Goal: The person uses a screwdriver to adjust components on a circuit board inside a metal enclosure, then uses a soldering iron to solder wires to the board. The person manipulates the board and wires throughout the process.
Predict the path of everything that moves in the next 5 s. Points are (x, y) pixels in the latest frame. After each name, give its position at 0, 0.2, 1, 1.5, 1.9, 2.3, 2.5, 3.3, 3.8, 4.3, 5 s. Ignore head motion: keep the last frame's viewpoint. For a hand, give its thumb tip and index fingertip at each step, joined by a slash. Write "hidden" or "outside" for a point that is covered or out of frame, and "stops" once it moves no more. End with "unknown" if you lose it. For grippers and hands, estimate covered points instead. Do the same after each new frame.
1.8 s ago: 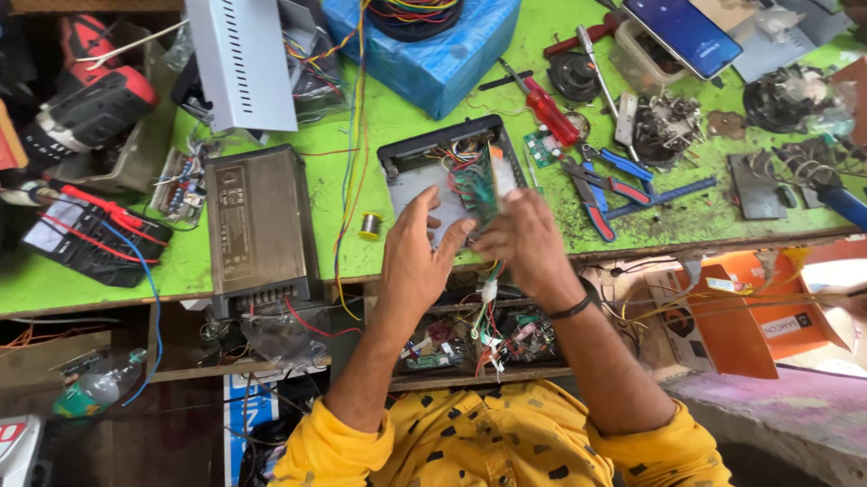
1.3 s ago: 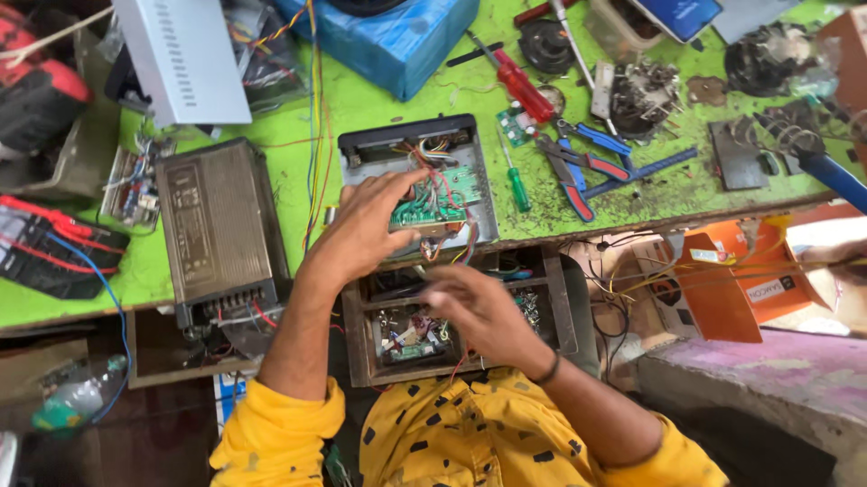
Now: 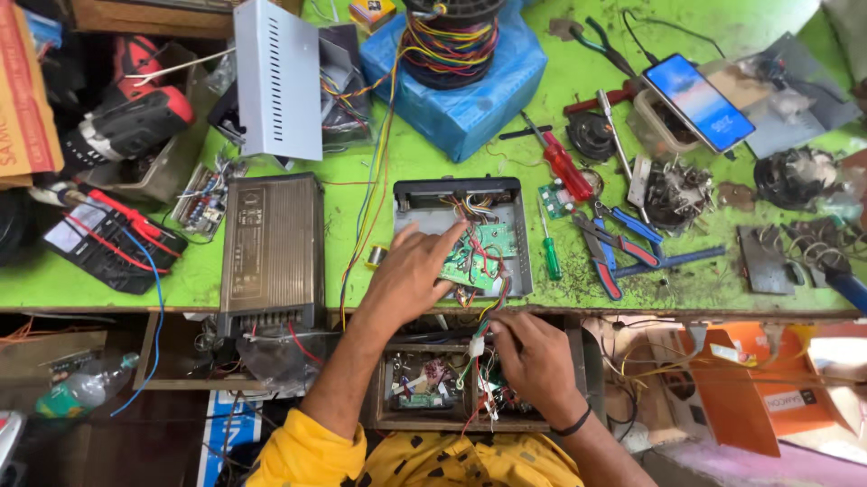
green circuit board with metal heat sink: (470, 264) (472, 265) (466, 242) (468, 223) (465, 238) (460, 236) (465, 232) stops
left hand: (451, 286)/(462, 216) (449, 284)/(466, 222) (462, 244)/(458, 203) (448, 207)/(449, 206) (440, 251)/(438, 233) (438, 238)/(436, 226) (441, 229)/(442, 215) (442, 236)/(438, 224) stops
right hand: (494, 322)/(497, 312) (493, 304)/(509, 270) (492, 280)/(498, 236) (508, 227)/(510, 203) (612, 296)/(605, 283) (590, 431)/(588, 421) (579, 409)/(578, 397) (595, 389)/(595, 379) (563, 394)/(565, 389) (704, 298)/(714, 290) (726, 228)/(735, 237)

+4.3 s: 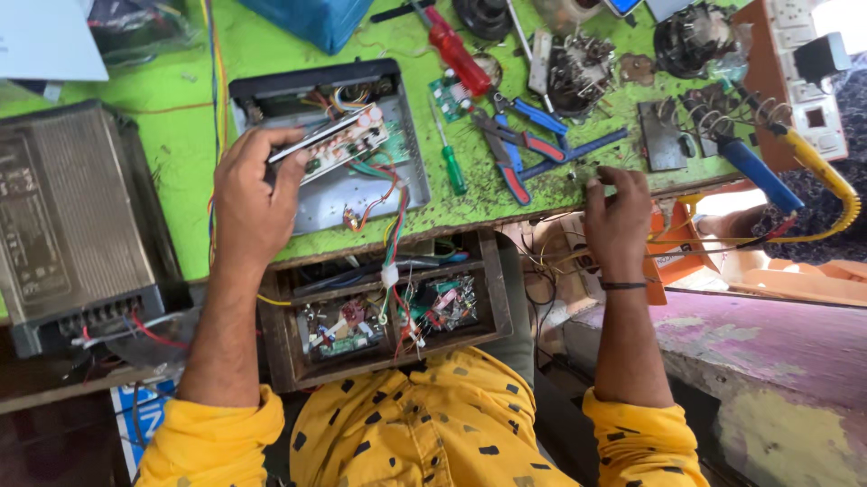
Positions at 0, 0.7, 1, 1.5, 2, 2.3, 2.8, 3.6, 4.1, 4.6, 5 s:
green circuit board with metal heat sink: (339, 143) (331, 141) (327, 141) (345, 149) (365, 166) (370, 174) (378, 168) (380, 165) (379, 163) (372, 160) (372, 157)
left hand: (307, 151)/(295, 137) (306, 152)/(293, 136) (305, 153)/(292, 138) (340, 174)/(327, 131) (379, 198)/(347, 159) (378, 198)/(350, 162) (380, 203)/(360, 171) stops
right hand: (597, 177)/(606, 167) (615, 99)/(624, 108) (609, 102)/(622, 102) (562, 115)/(563, 92) (421, 164)/(420, 159) (412, 180)/(414, 171) (386, 196)/(388, 184) (388, 193)/(393, 183) (387, 187)/(391, 179) (378, 193)/(376, 183) (379, 192)/(383, 189)

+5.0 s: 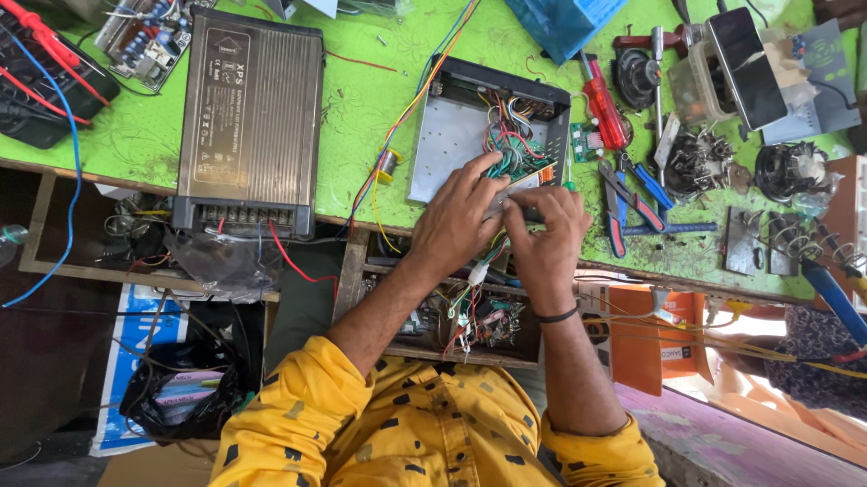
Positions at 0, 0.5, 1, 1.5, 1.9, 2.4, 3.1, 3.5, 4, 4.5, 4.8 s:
green circuit board with metal heat sink: (518, 173) (518, 175) (518, 175) (515, 178) (512, 176) (513, 178) (514, 179) (513, 178) (513, 179) (501, 175) (497, 180)
green-handled screwdriver: (569, 176) (569, 176) (569, 176) (617, 204) (547, 270) (533, 263) (534, 265) (525, 269) (527, 271) (555, 268) (527, 275)
left hand: (500, 214)/(503, 176) (500, 214)/(504, 178) (500, 217)/(502, 180) (511, 212)/(502, 187) (513, 216)/(500, 187) (513, 213)/(501, 191) (512, 215)/(500, 193) (512, 214)/(499, 191) (514, 216)/(498, 190) (497, 208)/(464, 170) (494, 205)/(476, 162)
right hand: (508, 206)/(514, 204) (507, 204)/(511, 200) (514, 206)/(523, 201) (608, 213)/(629, 212) (548, 283)/(560, 266) (538, 291)/(542, 270) (536, 289)/(570, 275) (525, 295)/(536, 276) (528, 290)/(535, 267) (551, 283)/(572, 260) (517, 281)/(538, 273)

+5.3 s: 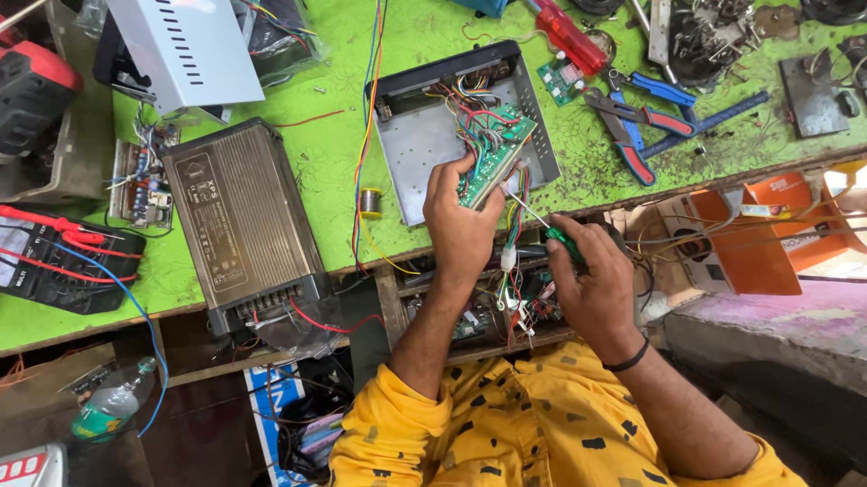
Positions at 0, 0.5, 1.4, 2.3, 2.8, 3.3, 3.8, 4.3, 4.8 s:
green circuit board with metal heat sink: (494, 158) (490, 156) (487, 152) (482, 147) stops
green-handled screwdriver: (557, 237) (550, 217) (557, 214) (535, 205) (544, 200) (540, 201) (538, 206) (529, 198) (530, 197)
left hand: (497, 184)/(472, 159) (493, 180)/(473, 158) (492, 182)/(473, 157) (487, 174)/(469, 151) stops
right hand: (553, 242)/(555, 217) (540, 222)/(537, 223) (540, 218)/(544, 200) (538, 226)/(527, 192) (531, 206)/(530, 189) (532, 191)/(523, 195) (530, 194)/(532, 190) (540, 225)/(532, 189) (537, 214)/(532, 180)

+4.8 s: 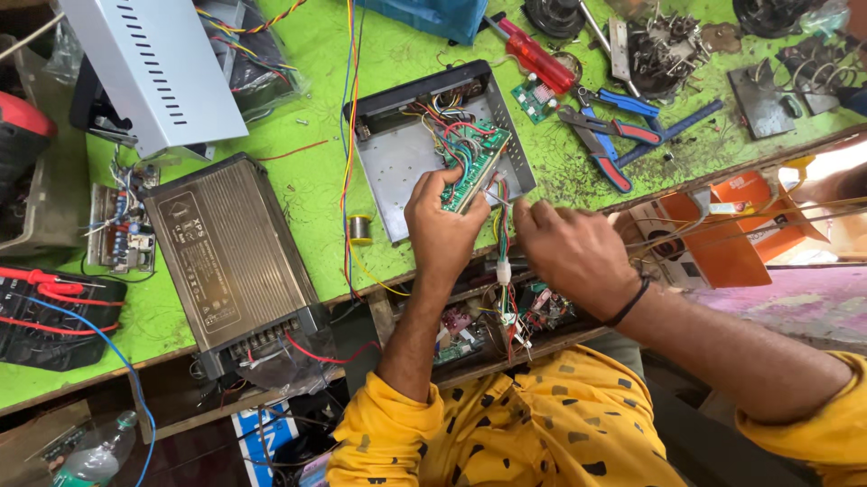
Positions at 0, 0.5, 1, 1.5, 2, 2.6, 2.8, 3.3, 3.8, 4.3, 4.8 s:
green-handled screwdriver: (524, 214) (525, 214) (537, 227) (531, 220) (524, 216) (525, 227) (529, 231) (533, 227) (529, 221) stops
right hand: (532, 230)/(524, 197) (526, 234)/(517, 209) (525, 236)/(526, 215) (526, 240)/(528, 217) (534, 242)/(530, 214) (517, 239)/(509, 204) (523, 245)/(517, 209) (529, 241)/(524, 214) (545, 243)/(526, 202) (526, 238)/(523, 215) (521, 213)/(514, 222)

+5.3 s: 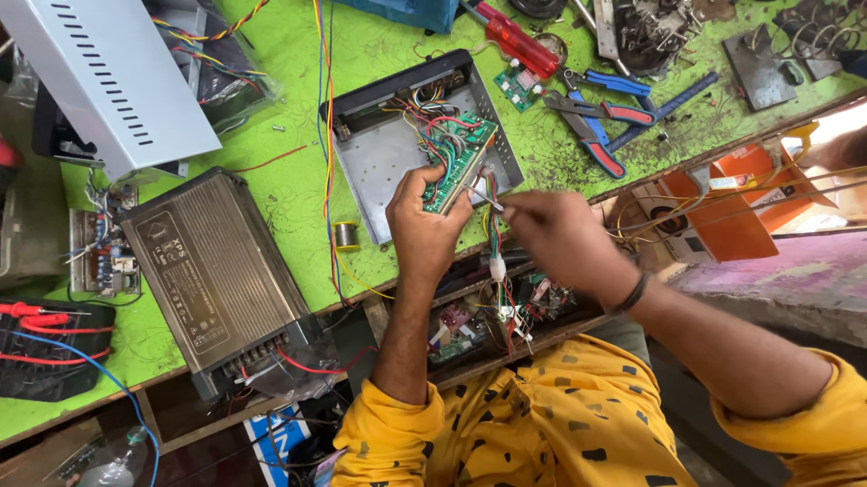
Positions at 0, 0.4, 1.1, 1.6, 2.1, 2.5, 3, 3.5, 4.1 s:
green circuit board with metal heat sink: (458, 165) (458, 163) (458, 163) (462, 163) (468, 154) (461, 154) (482, 180) stops
open metal enclosure with black front panel: (420, 145) (420, 145) (420, 145) (420, 145) (420, 145) (439, 129) (466, 141) (475, 154) (475, 154)
green-handled screwdriver: (515, 216) (513, 211) (511, 210) (534, 234) (610, 80) (636, 105) stops
multicolored wire harness with white connector: (497, 268) (497, 268) (497, 268) (497, 268) (497, 268) (497, 268) (497, 268) (497, 268) (538, 254)
small yellow spool of solder wire: (345, 235) (345, 235) (345, 235) (345, 235) hidden hidden hidden (463, 328) hidden
left hand: (465, 190)/(443, 171) (463, 189)/(441, 169) (465, 188)/(441, 171) (469, 188)/(445, 168) (462, 155)/(439, 116) (421, 172)/(430, 124) (398, 242)/(362, 212) (442, 315)/(449, 318) (559, 353)/(546, 371)
right hand: (512, 216)/(504, 204) (513, 221)/(517, 216) (510, 224)/(514, 212) (507, 204)/(489, 220) (605, 87)/(610, 68) (514, 158)/(529, 118) (558, 138)/(553, 109) (571, 276)/(566, 226) (586, 343)/(578, 340)

